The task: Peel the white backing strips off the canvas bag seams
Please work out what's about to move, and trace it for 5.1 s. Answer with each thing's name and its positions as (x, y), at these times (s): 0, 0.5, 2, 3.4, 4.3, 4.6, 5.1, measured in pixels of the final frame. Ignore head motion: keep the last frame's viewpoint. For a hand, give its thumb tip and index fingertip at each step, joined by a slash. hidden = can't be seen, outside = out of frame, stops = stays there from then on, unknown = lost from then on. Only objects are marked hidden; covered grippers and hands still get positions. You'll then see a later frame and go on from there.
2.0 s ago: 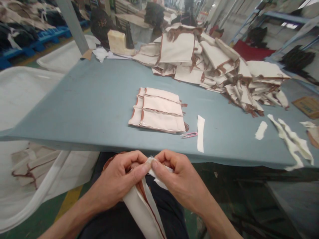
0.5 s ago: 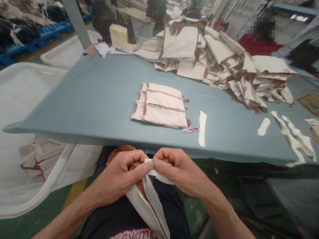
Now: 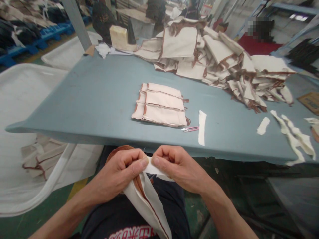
cream canvas bag with brown trim: (143, 196) (145, 190) (154, 180) (175, 163) (195, 151) (193, 156) (202, 143)
short white strip: (154, 169) (152, 166) (151, 167) (259, 123) stops
long wide white strip: (202, 127) (202, 127) (202, 127) (202, 127) (202, 127) (202, 127) (208, 124)
left hand: (149, 159)/(139, 174) (146, 154)/(139, 170) (155, 149)/(146, 165) (174, 150)/(171, 151) (202, 136)/(198, 137) (199, 141)/(197, 140) (207, 128)/(198, 128)
right hand: (149, 159)/(156, 169) (149, 156)/(155, 166) (161, 158)/(162, 169) (199, 143)/(202, 134) (207, 120)/(211, 121) (203, 115)/(203, 116) (210, 127)/(211, 125)

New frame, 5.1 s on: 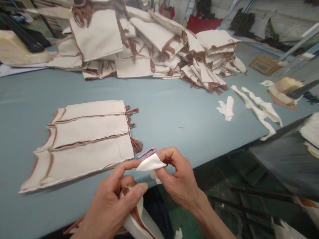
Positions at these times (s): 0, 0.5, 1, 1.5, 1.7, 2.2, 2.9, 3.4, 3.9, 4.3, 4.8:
cream canvas bag with brown trim: (137, 222) outside outside outside outside outside outside outside outside outside outside
long wide white strip: (152, 164) (118, 228) outside outside outside (114, 236) outside outside outside outside outside
left hand: (146, 180)/(143, 170) (106, 212)/(99, 233) (55, 224)/(72, 224) (57, 208)/(86, 189) (87, 231)/(99, 220) outside outside outside outside outside outside
right hand: (157, 165)/(156, 164) outside/(120, 221) outside outside (111, 238)/outside outside (131, 222)/(131, 229) outside (119, 238)/outside outside outside

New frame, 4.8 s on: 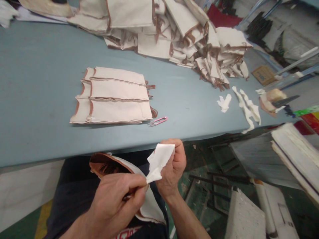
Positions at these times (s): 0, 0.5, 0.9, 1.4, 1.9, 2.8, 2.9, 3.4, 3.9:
cream canvas bag with brown trim: (145, 199) (140, 198) (138, 214) (138, 222) (140, 216) (146, 179) (154, 172) (158, 144) (157, 171)
long wide white strip: (159, 160) (155, 157) (153, 162) (155, 164) (157, 157) (211, 159) (214, 161) (194, 160) (184, 151)
narrow ragged white strip: hidden hidden hidden hidden (148, 179) (149, 146) (156, 136) (159, 97) (159, 97)
left hand: (142, 181)/(145, 191) (151, 171)/(149, 178) (139, 185)/(137, 198) (140, 192)/(132, 209) (142, 184)/(137, 198) (157, 146)/(151, 155) (169, 140)/(159, 150) (161, 106)/(157, 115) (160, 143)/(157, 133)
right hand: (170, 147)/(161, 152) (166, 144)/(158, 155) (168, 144)/(160, 152) (167, 144)/(161, 150) (168, 143)/(165, 154) (216, 148)/(214, 157) (218, 151)/(218, 162) (199, 150)/(195, 160) (192, 137)/(184, 151)

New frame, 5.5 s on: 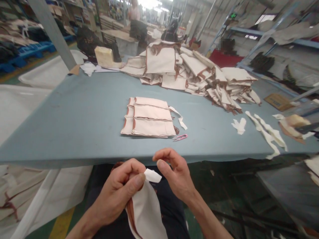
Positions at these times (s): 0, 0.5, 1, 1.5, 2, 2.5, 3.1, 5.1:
cream canvas bag with brown trim: (145, 209) (146, 215) (146, 213) (141, 204) (137, 196) (137, 182) (134, 185) (135, 182)
long wide white strip: (152, 176) (142, 178) (138, 183) (157, 181) (151, 190) (148, 177) (143, 177) (143, 177)
left hand: (144, 175)/(142, 183) (149, 175)/(147, 177) (144, 179)/(137, 179) (123, 168)/(124, 194) (132, 190)/(133, 192) (139, 169)/(144, 173) (139, 170)/(145, 174) (140, 172)/(141, 174)
right hand: (157, 160)/(156, 160) (142, 178)/(140, 169) (141, 177)/(144, 179) (166, 170)/(166, 177) (152, 187)/(156, 193) (145, 170)/(150, 177) (142, 168)/(146, 174) unknown

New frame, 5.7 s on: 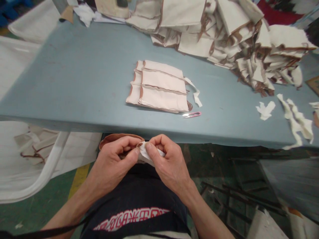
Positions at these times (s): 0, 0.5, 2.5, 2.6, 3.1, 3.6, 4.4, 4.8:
cream canvas bag with brown trim: (140, 153) (145, 157) (138, 158) (138, 157) (145, 166) (150, 185) (147, 186) (150, 190)
long wide white strip: (147, 151) (148, 152) (144, 153) (144, 155) (150, 166) (151, 187) (141, 179) (150, 183)
left hand: (141, 149)/(143, 150) (142, 150)/(146, 151) (144, 151)/(137, 158) (140, 148)/(134, 156) (139, 154)/(127, 164) (146, 170)/(122, 180) (141, 151)/(136, 167) (145, 155)/(141, 174)
right hand: (147, 144)/(149, 151) (146, 144)/(150, 151) (144, 155)/(146, 155) (147, 160)/(149, 161) (182, 157)/(181, 161) (124, 181)/(140, 156) (141, 154)/(153, 163) (147, 160)/(161, 165)

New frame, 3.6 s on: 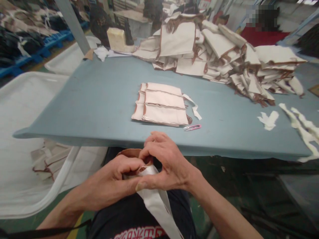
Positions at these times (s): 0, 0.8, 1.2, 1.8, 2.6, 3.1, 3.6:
cream canvas bag with brown trim: (152, 194) (150, 196) (153, 199) (153, 200) (149, 196) (148, 199) (147, 200)
long wide white strip: (154, 196) (145, 189) (153, 193) (150, 193) (144, 197) (144, 199) (143, 202)
left hand: (149, 180)/(128, 189) (145, 162)/(140, 178) (148, 166)/(145, 184) (146, 168)/(140, 185) (134, 176)/(141, 183) (134, 173)/(142, 176) (146, 174)/(131, 187)
right hand: (130, 187)/(144, 167) (145, 165)/(155, 175) (149, 170)/(163, 176) (151, 177)/(163, 181) (145, 178)/(152, 180) (148, 176)/(150, 181) (149, 180)/(157, 188)

